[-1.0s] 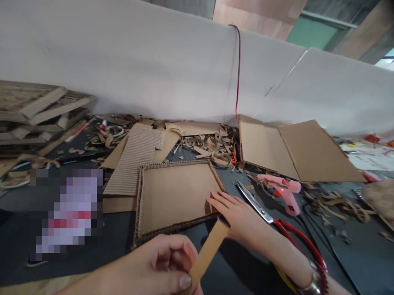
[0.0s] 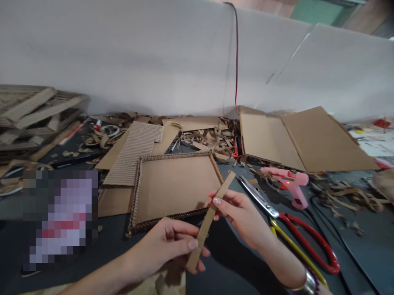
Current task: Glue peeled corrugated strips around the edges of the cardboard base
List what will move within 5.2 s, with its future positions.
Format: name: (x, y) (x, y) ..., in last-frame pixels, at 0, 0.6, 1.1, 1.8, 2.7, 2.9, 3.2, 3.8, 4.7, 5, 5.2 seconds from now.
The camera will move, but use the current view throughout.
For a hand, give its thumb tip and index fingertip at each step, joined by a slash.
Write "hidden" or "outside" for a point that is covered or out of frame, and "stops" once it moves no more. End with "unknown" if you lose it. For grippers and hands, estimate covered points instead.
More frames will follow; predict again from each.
narrow cardboard strip: (210, 218) (182, 201) (182, 199) (182, 197) (193, 203) (196, 204) (194, 201) (194, 199) stops
left hand: (206, 245)/(211, 244) (194, 215)/(188, 212) (194, 216)/(186, 211) (195, 216)/(187, 211) (192, 234)/(192, 248) (188, 234)/(187, 251) (187, 235)/(184, 251) (185, 234)/(179, 254) (186, 233)/(183, 249) (186, 232)/(181, 252) (185, 234)/(180, 254)
right hand: (212, 198)/(206, 195) (199, 231)/(195, 232) (199, 232)/(194, 233) (202, 232)/(195, 234) (202, 237)/(197, 250) (200, 236)/(198, 249) (197, 236)/(198, 249) (196, 238)/(195, 249) (198, 233)/(197, 249) (196, 235)/(196, 250) (195, 237)/(195, 251)

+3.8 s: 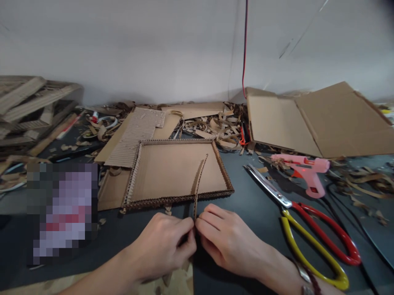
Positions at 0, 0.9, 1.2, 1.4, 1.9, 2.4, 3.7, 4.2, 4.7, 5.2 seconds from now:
left hand: (189, 227)/(183, 247) (190, 225)/(187, 242) (190, 225)/(185, 244) (189, 226)/(184, 247) (189, 225)/(186, 244) (189, 225)/(183, 247) (191, 223)/(187, 239) (189, 221)/(182, 242) stops

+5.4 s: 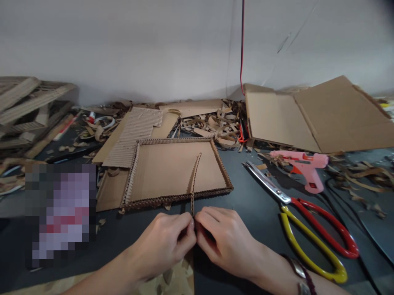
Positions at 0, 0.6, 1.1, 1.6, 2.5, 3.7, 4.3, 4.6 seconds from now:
narrow cardboard strip: (193, 185) (190, 184) (190, 184) (190, 184) (198, 189) (196, 192) (208, 186) (205, 196)
left hand: (189, 222)/(184, 242) (189, 222)/(183, 242) (188, 222)/(183, 242) (188, 221)/(183, 241) (195, 220)/(194, 229) (199, 218)/(204, 231) (196, 224)/(196, 237) (203, 248)/(199, 258)
right hand: (199, 224)/(201, 238) (202, 222)/(202, 236) (201, 223)/(200, 235) (200, 223)/(199, 234) (205, 218)/(196, 221) (207, 216)/(201, 216) (249, 167)/(258, 159) (203, 206)/(210, 179)

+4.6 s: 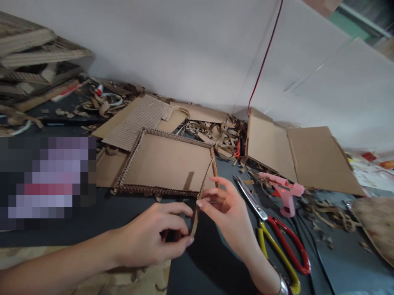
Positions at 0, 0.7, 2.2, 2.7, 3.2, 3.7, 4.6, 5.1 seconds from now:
narrow cardboard strip: (201, 195) (195, 196) (179, 180) (176, 180) (178, 180) (185, 186) (197, 178) (193, 181)
left hand: (190, 241)/(183, 250) (187, 204)/(197, 214) (190, 202)/(184, 197) (190, 203)/(187, 196) (189, 202)/(184, 198) (193, 207)/(184, 211) (179, 216)/(173, 230) (176, 213)/(171, 228)
right hand: (199, 203)/(209, 181) (216, 188)/(198, 186) (192, 216)/(186, 217) (196, 212)/(189, 216) (193, 218)/(187, 218) (190, 222)/(185, 234) (186, 217)/(182, 229) (186, 213)/(188, 230)

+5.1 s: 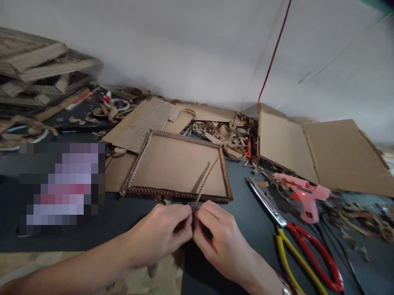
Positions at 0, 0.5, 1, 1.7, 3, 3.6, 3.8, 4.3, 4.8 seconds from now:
narrow cardboard strip: (203, 184) (198, 185) (202, 184) (199, 189) (207, 191) (211, 193) (210, 192) (209, 193) (205, 189)
left hand: (187, 219)/(182, 234) (187, 219)/(180, 233) (187, 218)/(181, 231) (188, 215)/(182, 231) (187, 217)/(182, 239) (191, 220)/(188, 237) (189, 220)/(188, 238) (186, 227)/(183, 243) (190, 212)/(185, 233)
right hand: (197, 219)/(200, 237) (198, 221)/(195, 233) (198, 217)/(201, 236) (199, 220)/(196, 229) (247, 177)/(241, 170) (204, 220)/(190, 207) (204, 221)/(191, 209) (202, 225)/(192, 220) (210, 208)/(203, 199)

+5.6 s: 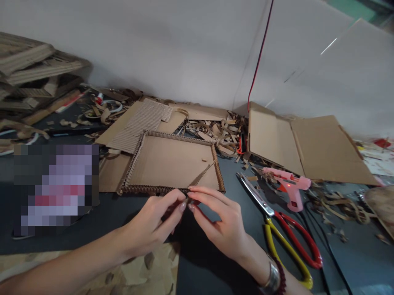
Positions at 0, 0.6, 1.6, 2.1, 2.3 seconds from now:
narrow cardboard strip: (198, 180) (190, 176) (188, 179) (189, 178) (191, 179)
left hand: (185, 205)/(185, 214) (183, 207)/(186, 218) (182, 211)/(183, 223) (183, 210)/(183, 221) (183, 209)/(185, 218)
right hand: (196, 206)/(187, 197) (194, 209)/(185, 210) (191, 210)/(188, 220) (194, 208)/(191, 221) (194, 206)/(190, 215)

